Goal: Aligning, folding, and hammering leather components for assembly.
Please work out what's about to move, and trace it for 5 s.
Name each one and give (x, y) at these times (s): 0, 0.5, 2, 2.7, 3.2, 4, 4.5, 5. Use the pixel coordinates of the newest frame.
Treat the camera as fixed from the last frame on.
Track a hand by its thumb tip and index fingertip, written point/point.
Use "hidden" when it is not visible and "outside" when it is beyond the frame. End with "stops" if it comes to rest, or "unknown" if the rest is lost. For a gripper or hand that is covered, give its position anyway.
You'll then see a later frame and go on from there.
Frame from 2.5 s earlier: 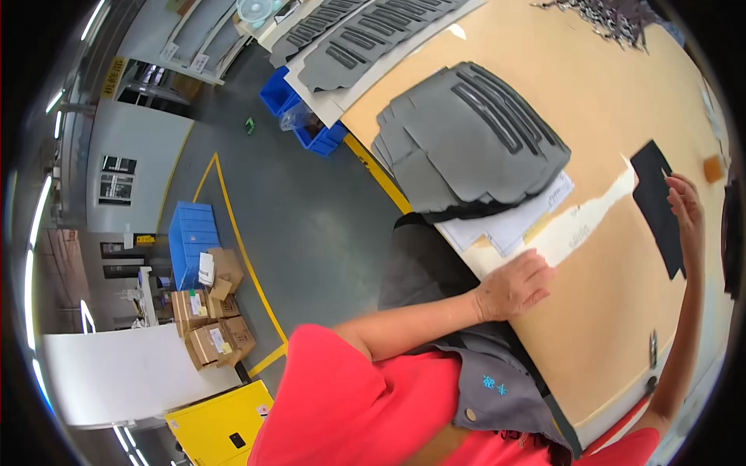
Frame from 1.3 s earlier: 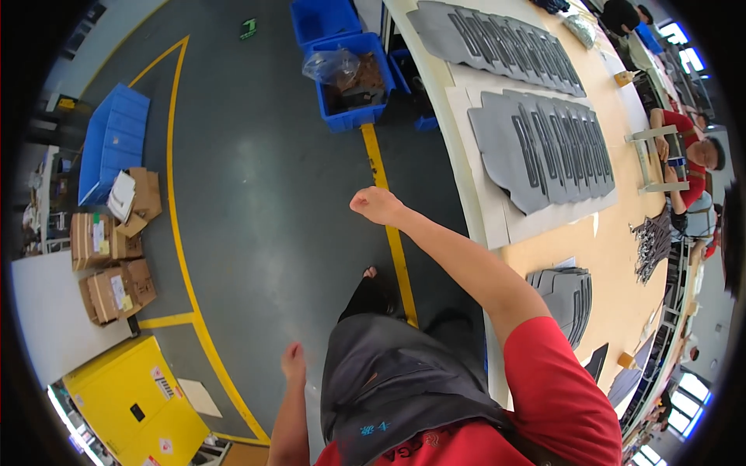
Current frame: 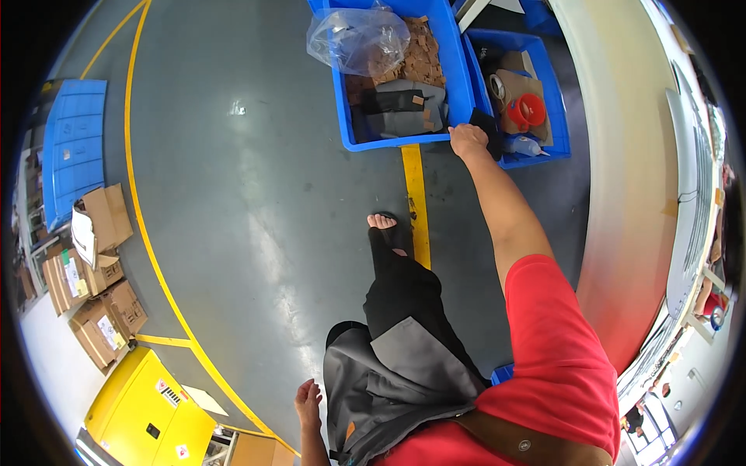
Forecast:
gray leather panel with slot: (486, 130) (438, 187) outside outside outside outside stops
left hand: (313, 384)/(312, 380) (311, 405)/(309, 395) outside outside (451, 441)/(453, 433) (448, 453)/(450, 442) (517, 464)/(529, 462) (514, 463)/(529, 460)
right hand: (448, 128)/(459, 136) (451, 185)/(454, 185) (524, 460)/(524, 456) (523, 463)/(526, 460) (521, 465)/(524, 462) (527, 460)/(529, 457) stops

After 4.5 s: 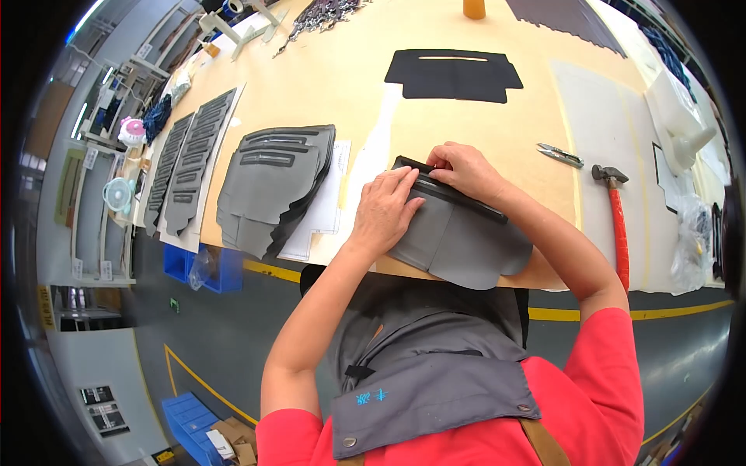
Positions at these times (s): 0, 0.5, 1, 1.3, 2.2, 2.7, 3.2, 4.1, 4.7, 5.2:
right hand: (432, 172)/(433, 164) (440, 174)/(433, 165) (444, 189)/(430, 172) (441, 189)/(426, 172) (442, 179)/(434, 165) (448, 189)/(427, 171) (457, 191)/(436, 176) (456, 190)/(443, 177) (462, 193)/(453, 182) (472, 207)/(454, 193)

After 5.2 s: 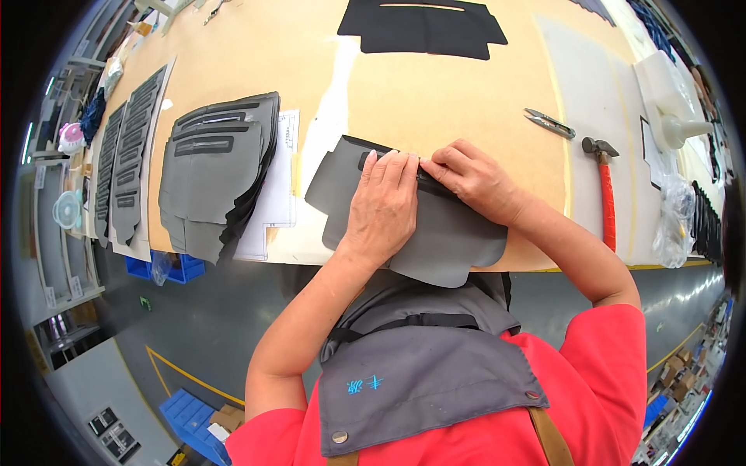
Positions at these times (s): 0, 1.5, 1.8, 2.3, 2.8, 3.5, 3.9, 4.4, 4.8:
gray leather panel with slot: (420, 216) (406, 210) (403, 208) (401, 206) (412, 207) (427, 190) (430, 192) (432, 204) (437, 204)
metal thread snips: (549, 123) (549, 123) (549, 123) (549, 123) (549, 123) (539, 117) (505, 114) (445, 126) (440, 130)
left hand: (412, 184)/(417, 156) (425, 196)/(440, 165) (428, 201)/(449, 169) (438, 209)/(464, 180) (411, 158)/(411, 134) (393, 170)/(388, 169) (393, 169)/(391, 170) (386, 166)/(395, 174) (393, 173)/(396, 177)
right hand: (449, 179)/(427, 165) (475, 187)/(453, 175) (480, 195)/(462, 182) (491, 202)/(477, 188) (489, 153)/(476, 145) (544, 122)/(544, 104) (512, 131)/(508, 119) (432, 138)/(428, 155) (441, 145)/(426, 137)

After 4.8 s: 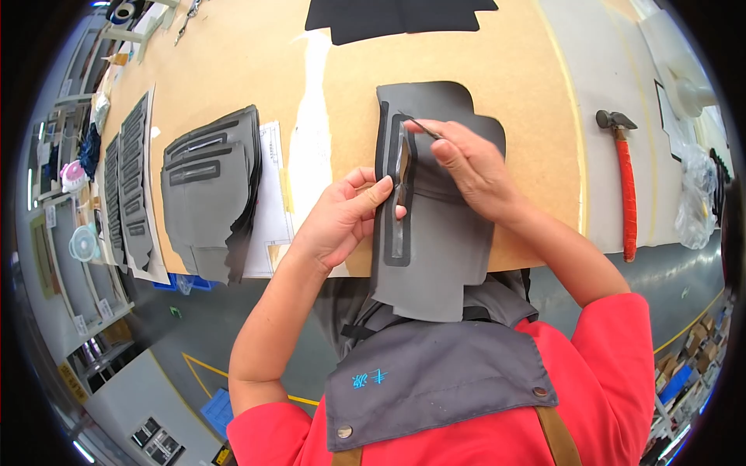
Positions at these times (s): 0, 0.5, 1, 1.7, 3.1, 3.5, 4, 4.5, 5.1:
gray leather panel with slot: (437, 203) (428, 187) (431, 188) (434, 193) (436, 203) (432, 204) (445, 183) (454, 184) (425, 195)
metal thread snips: (424, 128) (431, 185) (429, 191) (450, 158) (494, 109) (482, 111) (546, 125) (560, 126) (577, 127)
left hand: (384, 176)/(390, 178) (390, 180)/(392, 178) (395, 186)/(395, 182) (380, 193)/(388, 188) (413, 148)/(410, 162) (404, 155)/(403, 164) (372, 201)/(356, 159) (379, 191)/(357, 151) (350, 191)/(340, 160)
right hand: (431, 141)/(415, 132) (447, 196)/(441, 168) (442, 202)/(437, 177) (425, 157)/(439, 179) (471, 132)/(474, 135) (463, 126)/(470, 126) (524, 133)/(527, 136) (522, 109)/(532, 64) (493, 132)/(502, 116)

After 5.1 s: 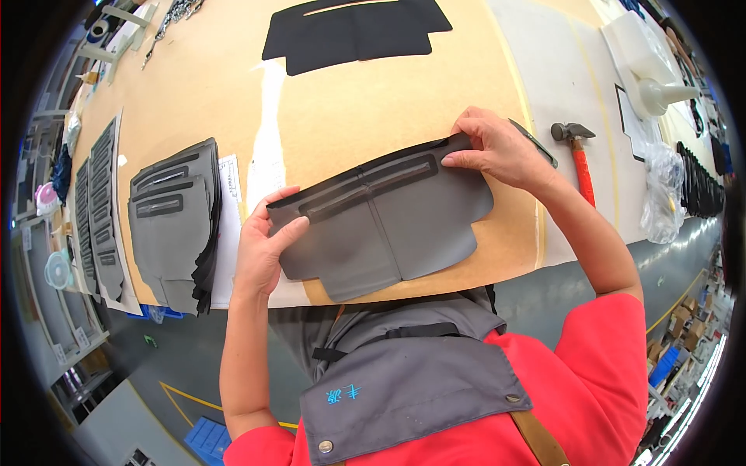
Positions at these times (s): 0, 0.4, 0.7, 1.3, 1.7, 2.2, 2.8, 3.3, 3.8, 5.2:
gray leather panel with slot: (380, 221) (378, 224) (373, 237) (392, 271) (396, 237) stops
left hand: (307, 221)/(298, 190) (306, 227)/(301, 208) (288, 251)/(295, 217) (247, 278)/(295, 220) (297, 204)/(296, 191) (344, 220)/(325, 206) (332, 211)/(328, 214) (328, 214)/(324, 215) (323, 213)/(320, 216) (335, 200)/(325, 197)
right hand: (446, 155)/(455, 138) (436, 166)/(436, 164) (451, 177)/(432, 176) (475, 203)/(462, 213) (474, 170)/(481, 158) (455, 194)/(471, 190) (462, 192)/(470, 194) (466, 192)/(472, 194) (462, 194)/(470, 196) (362, 211)/(361, 199)

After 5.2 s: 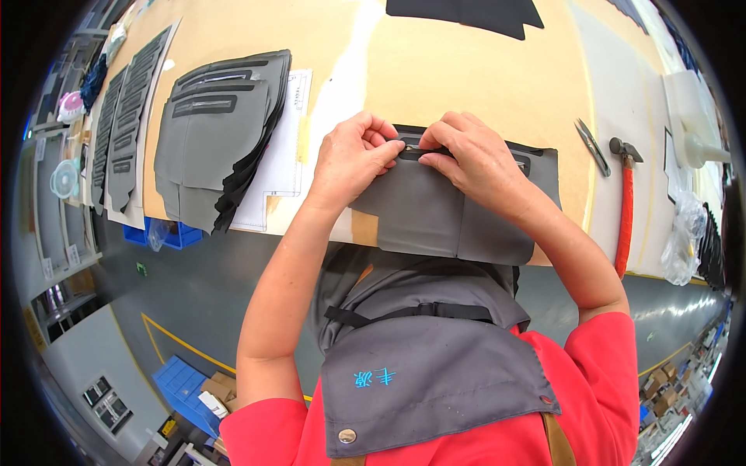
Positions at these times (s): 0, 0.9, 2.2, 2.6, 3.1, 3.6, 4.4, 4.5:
gray leather panel with slot: (457, 198) (449, 206) (444, 214) (444, 213) stops
left hand: (402, 144)/(390, 139) (400, 148)/(392, 141) (394, 162)/(376, 149) (395, 160)/(378, 149) (393, 156)/(375, 145) (379, 176)/(401, 153) (400, 187)/(420, 158) (402, 190)/(423, 161)
right hand: (429, 160)/(433, 147) (436, 165)/(425, 155) (436, 186)/(418, 160) (434, 186)/(415, 160) (431, 184)/(417, 158) (434, 178)/(421, 157) (464, 187)/(445, 163) (466, 189)/(444, 168)

